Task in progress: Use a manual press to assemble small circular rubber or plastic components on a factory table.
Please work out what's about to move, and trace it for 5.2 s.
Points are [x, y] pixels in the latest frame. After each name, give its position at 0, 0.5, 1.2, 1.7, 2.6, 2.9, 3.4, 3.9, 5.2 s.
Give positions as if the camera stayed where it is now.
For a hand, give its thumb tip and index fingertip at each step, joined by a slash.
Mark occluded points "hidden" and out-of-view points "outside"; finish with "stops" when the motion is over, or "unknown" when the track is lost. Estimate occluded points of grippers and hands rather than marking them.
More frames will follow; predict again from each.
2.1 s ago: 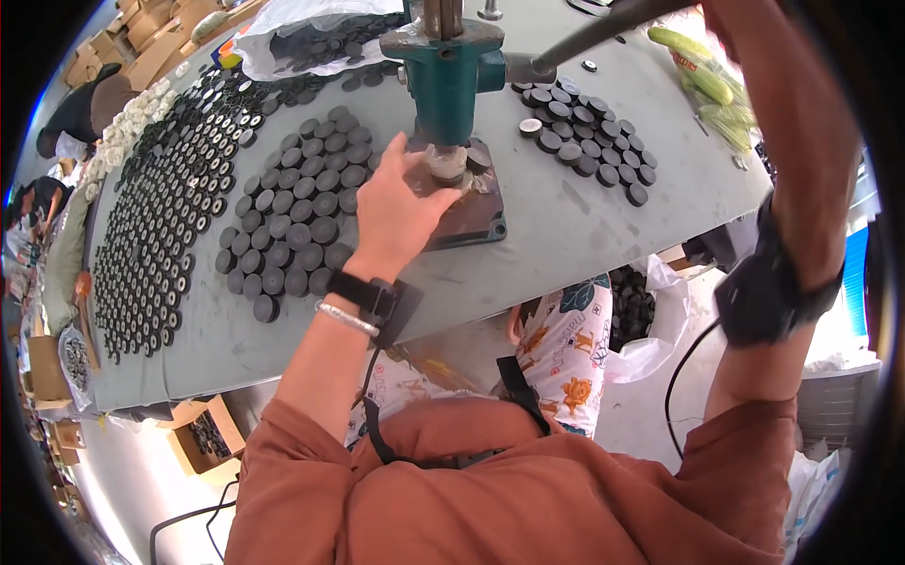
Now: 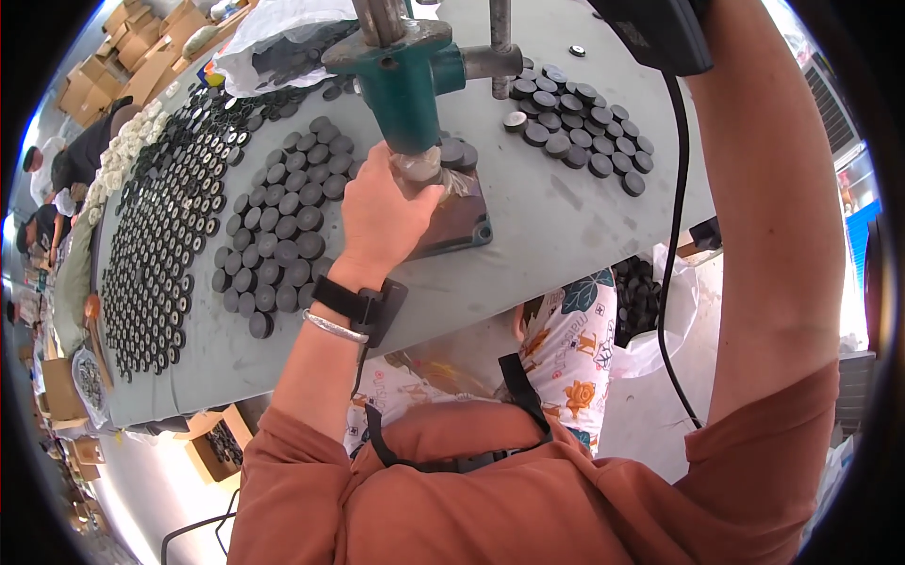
press lever with red knob: hidden hidden [552, 168] outside [555, 4] [550, 167] [551, 167] outside [543, 171]
black round cap: hidden hidden hidden hidden hidden [311, 254] [328, 277] [395, 220] [460, 170]
black round cap: [320, 279] [320, 279] [320, 279] [320, 279] [320, 279] [320, 279] [320, 279] [320, 279] [309, 308]
left hand: [438, 187]/[405, 146] [405, 207]/[367, 158] [369, 217]/[350, 198] [424, 213]/[408, 185] [431, 207]/[409, 181] [341, 251]/[319, 224] [338, 298]/[315, 270] [405, 235]/[386, 208] [325, 317]/[304, 295]

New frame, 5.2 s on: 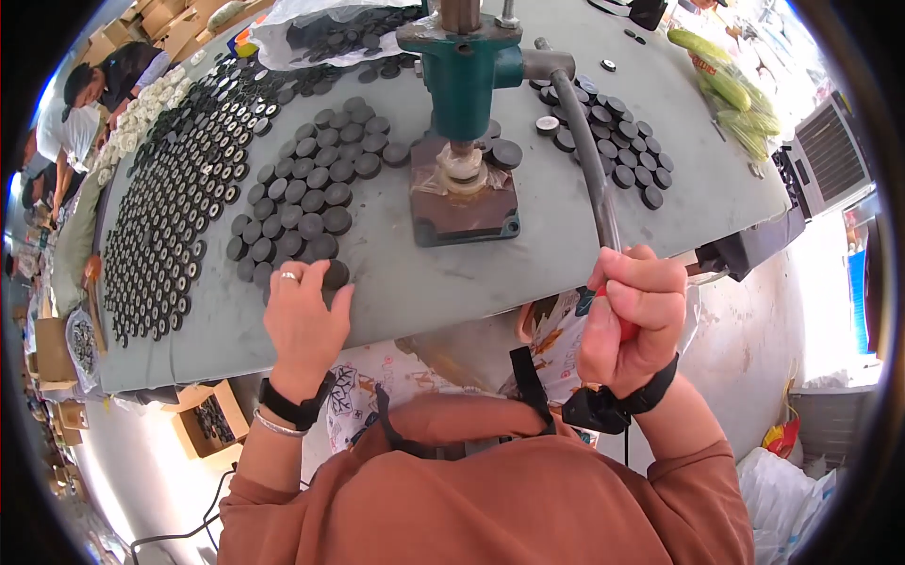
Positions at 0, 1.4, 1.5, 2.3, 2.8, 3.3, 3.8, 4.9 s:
press lever with red knob: [590, 158] [591, 25] [584, 25] [588, 158] [630, 52] [624, 13] [624, 24] [607, 133]
black round cap: [334, 274] [457, 164] [453, 166] [563, 180] stops
black round cap: hidden hidden hidden [332, 243] [389, 206] [455, 168] [461, 166] [502, 144]
black round cap: hidden hidden hidden hidden hidden [359, 191] [359, 191] [389, 197]
left hand: [344, 288]/[326, 263] [468, 181]/[440, 138] [464, 182]/[440, 140] [344, 238]/[324, 211] [357, 237]/[344, 211] [457, 187]/[433, 138] [469, 183]/[442, 136] [394, 207]/[371, 174]
right hand: [588, 296]/[612, 293] [731, 36]/[717, 24] [728, 46]/[714, 28] [587, 302]/[612, 291] [745, 25]/[713, 24] outside [747, 28]/[731, 30] [657, 245]/[667, 215]

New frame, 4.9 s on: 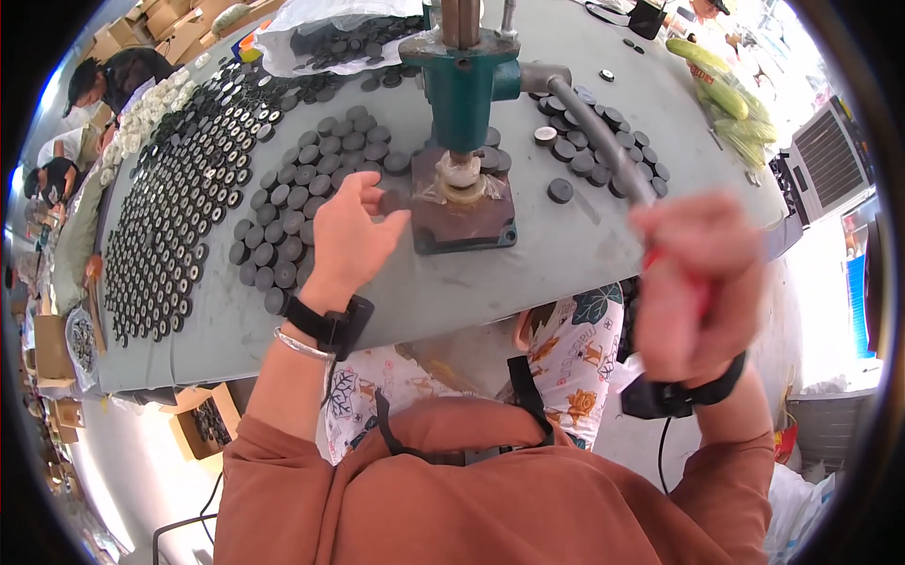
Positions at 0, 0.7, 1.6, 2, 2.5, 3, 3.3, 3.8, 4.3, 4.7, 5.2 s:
press lever with red knob: [605, 144] [620, 33] [586, 164] [633, 71] [631, 68] [630, 81] [595, 159] [599, 167] [631, 62] [632, 58] [623, 106]
black round cap: [392, 203] [459, 176] [466, 184] [466, 184] [485, 171] [536, 192] stops
black round cap: hidden hidden [370, 174] [400, 181] [453, 182] [458, 179] [464, 183] stops
black round cap: hidden hidden hidden hidden hidden hidden hidden [351, 177] [427, 190] [457, 179] [459, 176]
left hand: [396, 213]/[374, 180] [469, 191]/[441, 146] [379, 187]/[359, 165] [402, 198]/[384, 172] [460, 200]/[445, 165] [471, 192]/[432, 144] [434, 201]/[398, 155] [360, 192]/[336, 173] [431, 204]/[421, 176] [471, 191]/[421, 137] [466, 189]/[416, 136]
right hand: [653, 255]/[663, 226] [721, 50]/[708, 21] [587, 321]/[611, 309] [740, 83]/[723, 29] [761, 90]/[740, 50] [760, 91]/[733, 65] [631, 294]/[646, 274] [616, 306]/[634, 286] [726, 43]/[700, 24] [741, 53]/[716, 38] [718, 174]/[702, 164]

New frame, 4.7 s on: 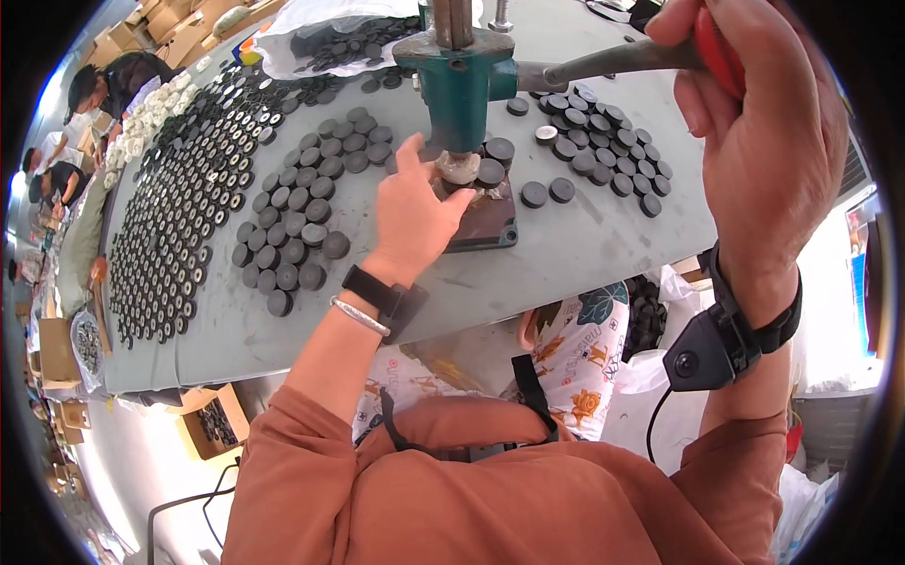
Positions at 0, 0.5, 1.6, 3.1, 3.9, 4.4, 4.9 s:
press lever with red knob: [622, 58] [613, 107] [615, 51] [594, 142] [611, 18] [611, 22] [620, 97]
black round cap: hidden hidden [406, 186] [459, 184] [459, 184] hidden hidden
black round cap: hidden hidden hidden hidden [390, 155] [451, 182] [457, 182]
left hand: [469, 192]/[418, 140] [464, 192]/[413, 139] [415, 201]/[388, 151] [388, 174]/[367, 153] [398, 163]/[382, 146] [465, 193]/[428, 141] [466, 199]/[425, 137]
right hand: [733, 49]/[708, 34] [710, 174]/[695, 163] [715, 24]/[694, 13] [630, 294]/[656, 256] outside unknown

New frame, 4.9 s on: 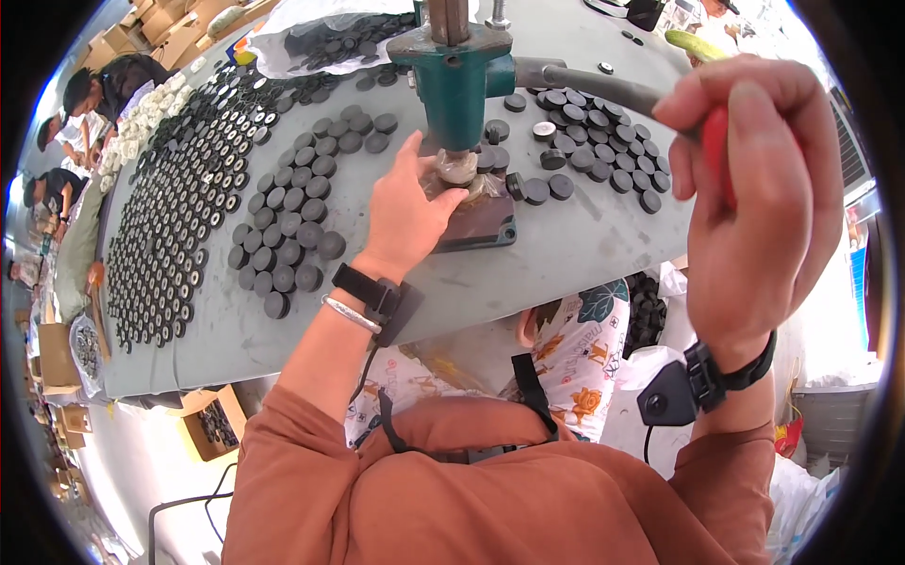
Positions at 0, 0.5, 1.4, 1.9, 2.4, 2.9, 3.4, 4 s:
press lever with red knob: [619, 90] [580, 163] [611, 27] [619, 23] [588, 13] [612, 28] [584, 163] [594, 51]
black round cap: [385, 124] [385, 124] [385, 124] [390, 147] [452, 179] [448, 176] [497, 152] [497, 152]
left hand: [461, 197]/[420, 134] [430, 201]/[393, 145] [377, 182]/[369, 162] [390, 163]/[387, 143] [453, 196]/[423, 136] [462, 189]/[422, 131] [401, 189]/[364, 142] [367, 132]/[353, 120]
right hand: [749, 95]/[717, 88] [581, 315]/[605, 301] [676, 6]/[688, 5] [719, 29]/[718, 23] [755, 78]/[738, 58] [754, 37]/[726, 15] [594, 325]/[615, 299] [743, 29]/[691, 15]

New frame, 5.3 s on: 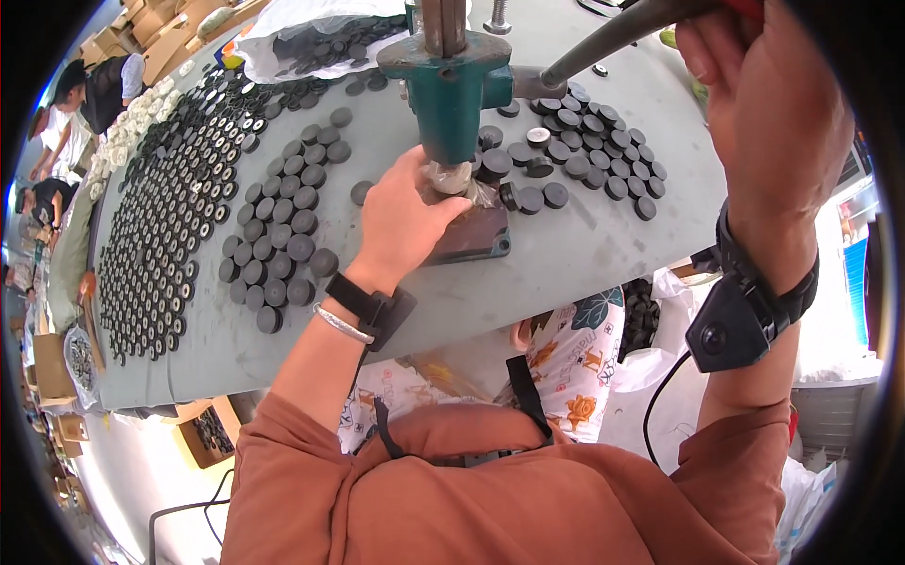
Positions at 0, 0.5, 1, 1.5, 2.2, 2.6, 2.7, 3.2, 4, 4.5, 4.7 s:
press lever with red knob: [615, 34] [610, 124] [579, 169] [629, 78] [627, 76] [602, 140] [594, 168] [593, 145] [685, 70] [638, 91] hidden
black round cap: [445, 186] [484, 176] stops
black round cap: hidden hidden [301, 194] [327, 157] [444, 190] [451, 191] stops
black round cap: hidden hidden hidden hidden hidden hidden hidden [339, 153] [326, 160] [419, 206] [413, 213]
left hand: [459, 201]/[438, 157] [443, 202]/[415, 151] [315, 193]/[299, 176] [343, 176]/[325, 155] [462, 201]/[404, 144] [442, 206]/[393, 145] [396, 206]/[359, 155] [340, 166]/[325, 149] [332, 178]/[331, 155] [419, 222]/[404, 184] [423, 225]/[407, 183]
right hand: [772, 24]/outside [762, 201]/[733, 141] [581, 357]/[604, 334] unknown

